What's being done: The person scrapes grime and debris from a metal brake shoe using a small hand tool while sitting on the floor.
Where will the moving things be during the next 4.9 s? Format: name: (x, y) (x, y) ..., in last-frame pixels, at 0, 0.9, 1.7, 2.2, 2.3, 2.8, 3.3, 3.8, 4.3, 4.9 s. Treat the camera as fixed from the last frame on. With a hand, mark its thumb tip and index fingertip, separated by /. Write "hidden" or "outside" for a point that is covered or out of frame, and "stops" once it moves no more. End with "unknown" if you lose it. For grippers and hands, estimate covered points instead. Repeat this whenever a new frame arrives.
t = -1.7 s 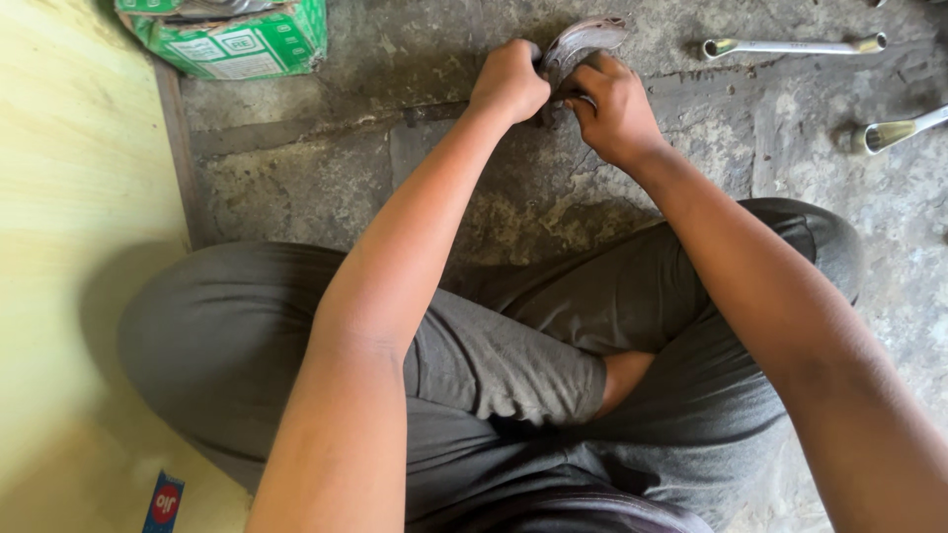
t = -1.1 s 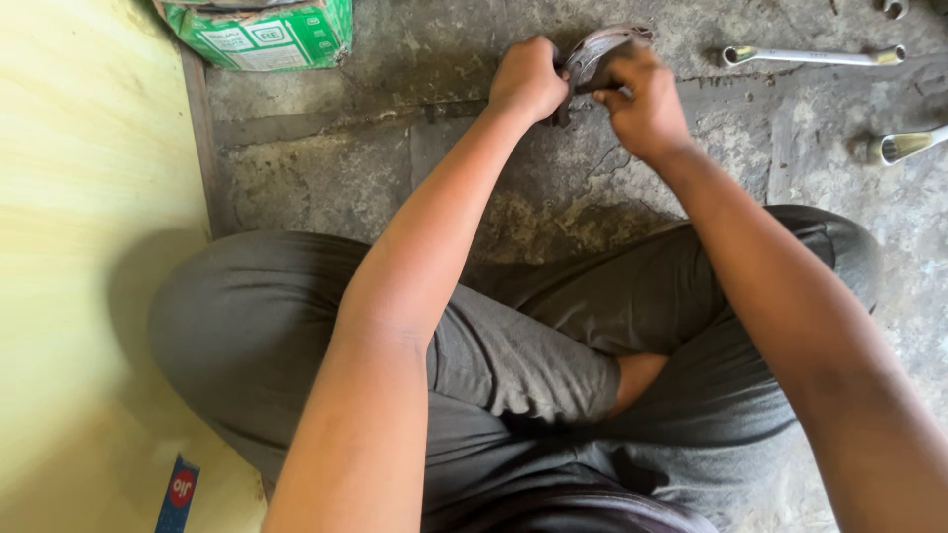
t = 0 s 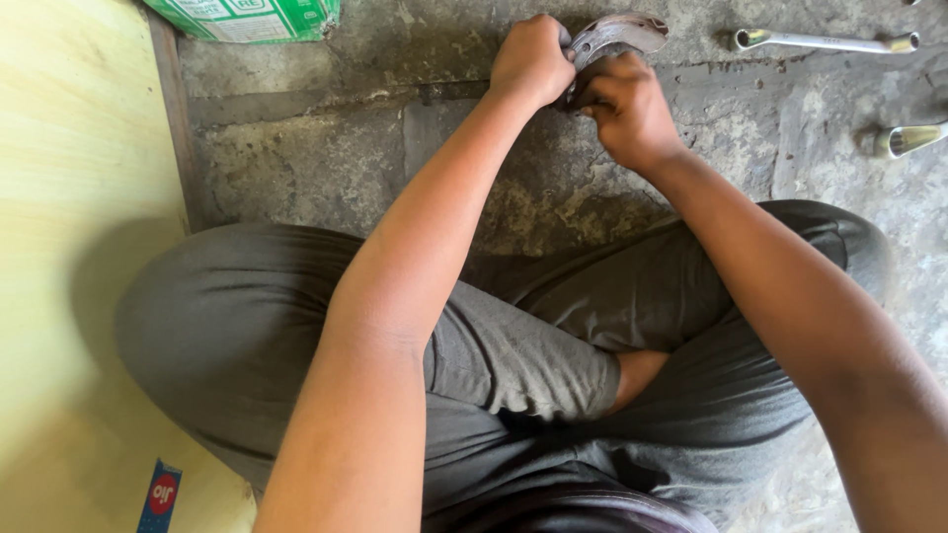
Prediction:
small dark scraping tool: (581, 98) (578, 101) (572, 107) (604, 61) (611, 56) (586, 91) (622, 49) (613, 85) (591, 94) (587, 96)
left hand: (573, 53)/(570, 51) (571, 55)/(568, 53) (571, 54)/(566, 53) (571, 47)/(566, 54) (567, 48)/(573, 46) (555, 69)/(578, 42) (564, 71)/(574, 63) (568, 73)/(575, 53) (565, 65)/(578, 49) (569, 63)/(574, 40)
right hand: (590, 103)/(581, 103) (590, 113)/(582, 106) (572, 132)/(569, 115) (596, 68)/(605, 57) (597, 64)/(602, 56) (581, 90)/(589, 78) (609, 46)/(628, 41) (597, 87)/(606, 79) (584, 93)/(594, 86) (585, 95)/(593, 90)

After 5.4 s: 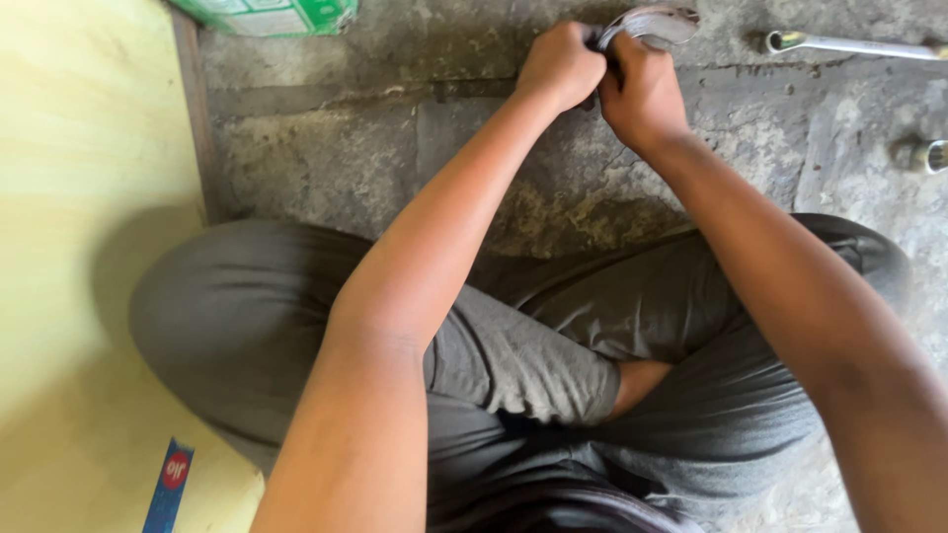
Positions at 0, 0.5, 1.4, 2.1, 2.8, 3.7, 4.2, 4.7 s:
curved metal brake shoe: (616, 33) (615, 31) (617, 54) (611, 37) (624, 40) (619, 68) (611, 96) (615, 92)
small dark scraping tool: (612, 65) (624, 44) (623, 84) (656, 19) hidden (670, 14) (624, 66) (628, 64)
left hand: (588, 59)/(602, 48) (587, 62)/(596, 54) (589, 66)/(600, 53) (583, 71)/(594, 43) (596, 75)/(603, 63) (599, 111)/(588, 97) (608, 88)/(596, 91) (598, 95)/(591, 94)
right hand: (606, 69)/(608, 60) (623, 44)/(629, 29) (611, 80)/(617, 66) (632, 35)/(647, 36) (630, 68)/(628, 55) (660, 21)/(675, 21) (626, 58)/(644, 57) (629, 60)/(638, 59)

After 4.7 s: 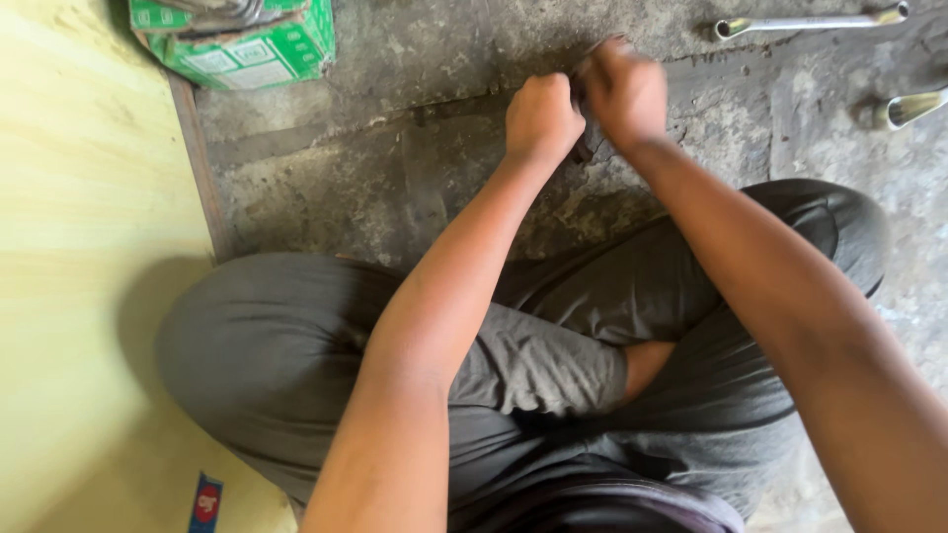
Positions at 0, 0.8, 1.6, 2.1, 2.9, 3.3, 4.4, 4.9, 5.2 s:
small dark scraping tool: (588, 71) (583, 80) outside (698, 3) (605, 43) (575, 80) (573, 85) (575, 85) (572, 78)
left hand: (564, 102)/(559, 102) (562, 108)/(556, 103) (563, 119)/(561, 110) (570, 129)/(545, 94) (564, 94)/(554, 93) (563, 95)/(555, 93) (561, 99)/(554, 97) stops
right hand: (588, 67)/(596, 65) (584, 78)/(593, 65) outside (673, 10)/(690, 3) (585, 63)/(587, 54) (578, 68)/(575, 61) (590, 78)/(586, 69) (592, 85)/(585, 73) (591, 73)/(576, 65)

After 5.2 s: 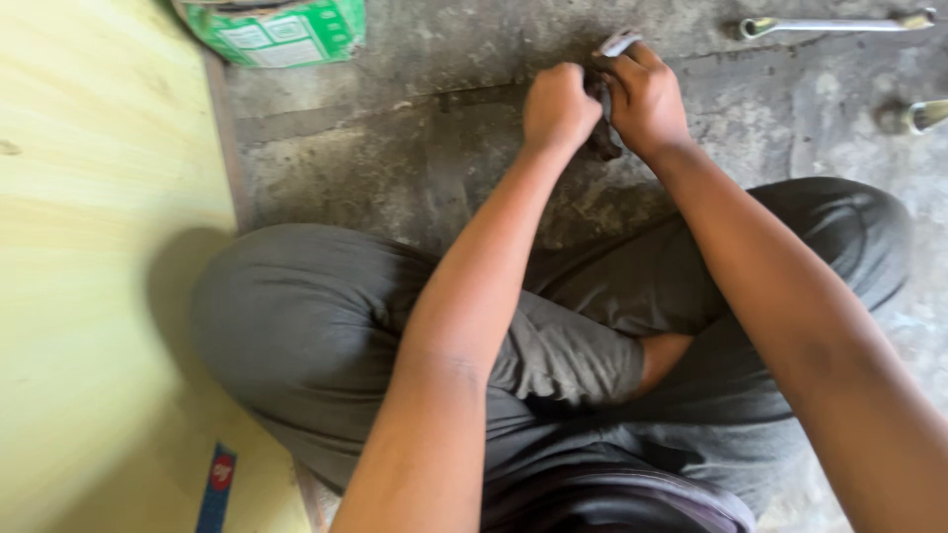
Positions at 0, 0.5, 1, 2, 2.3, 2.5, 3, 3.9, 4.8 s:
small dark scraping tool: (606, 67) (610, 66) (614, 66) (626, 51) (611, 73) (627, 42) (640, 40) (615, 87) (690, 30)
left hand: (588, 89)/(582, 86) (586, 95)/(583, 91) (586, 96)/(579, 91) (590, 91)/(584, 91) (590, 92)/(587, 88) (592, 86)/(584, 88) (594, 88)/(588, 90) (590, 94)/(587, 90) (598, 41)/(577, 70)
right hand: (626, 62)/(611, 54) (636, 65)/(624, 59) (631, 63)/(626, 59) (630, 80)/(618, 57) (634, 74)/(624, 66) (622, 73)/(612, 48) (638, 71)/(630, 65) (630, 75)/(616, 49) outside

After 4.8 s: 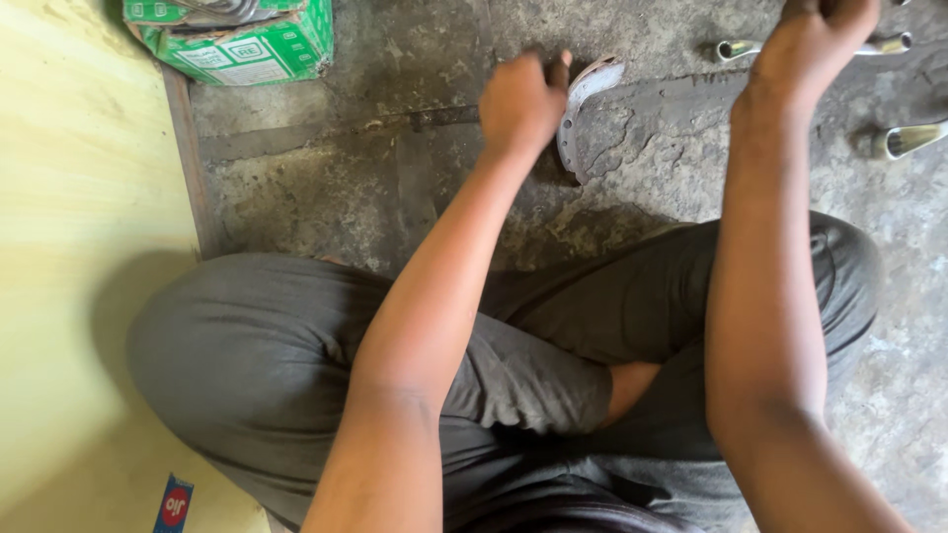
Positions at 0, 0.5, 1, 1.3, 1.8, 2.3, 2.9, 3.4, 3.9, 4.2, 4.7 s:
curved metal brake shoe: (569, 111) (569, 111) (576, 106) (574, 99) (577, 98) (576, 100) (573, 90) (571, 94) (572, 103) stops
small dark scraping tool: (657, 51) (702, 16) (635, 65) (630, 54) (593, 82) (591, 87) (632, 57) (630, 56) (585, 99) (618, 69) (596, 95)
left hand: (565, 61)/(545, 89) (542, 69)/(528, 75) (549, 127)/(548, 124) (554, 121)/(552, 117) (557, 115)/(555, 123) (557, 115)/(556, 121) (554, 121)/(553, 121) (555, 121)/(555, 123) stops
right hand: outside outside/(677, 8) (623, 54)/(618, 74) (596, 50)/(601, 70) (590, 55)/(609, 72) (593, 58)/(606, 78) (592, 52)/(604, 75) (598, 50)/(617, 70) (589, 70)/(614, 86) (600, 50)/(613, 77) (589, 72)/(614, 92)

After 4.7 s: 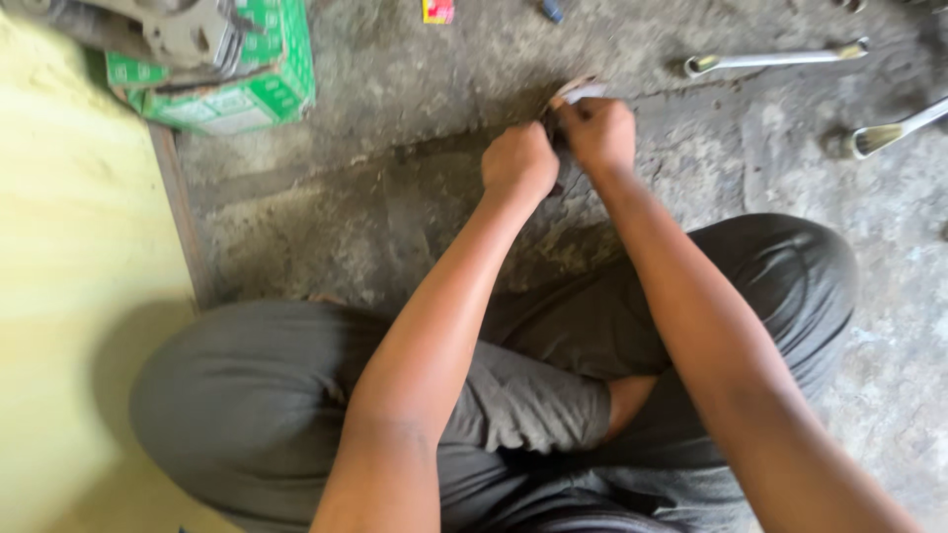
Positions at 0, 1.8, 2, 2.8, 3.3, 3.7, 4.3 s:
curved metal brake shoe: (554, 124) (535, 115) (533, 117) (554, 97) (556, 97) (556, 90) (557, 86)
small dark scraping tool: (573, 113) (604, 49) (608, 51) (578, 104) (582, 114) (600, 82) (593, 88)
left hand: (540, 138)/(539, 145) (494, 106)/(520, 64) (498, 95)/(508, 81) (544, 133)/(524, 108) (543, 132)/(521, 114) (540, 129)/(524, 108) (533, 127)/(524, 110)
right hand: (565, 91)/(591, 108) (617, 30)/(599, 26) (624, 25)/(606, 33) (567, 102)/(578, 123) (567, 105)/(580, 121) (572, 96)/(580, 109) (569, 92)/(585, 113)

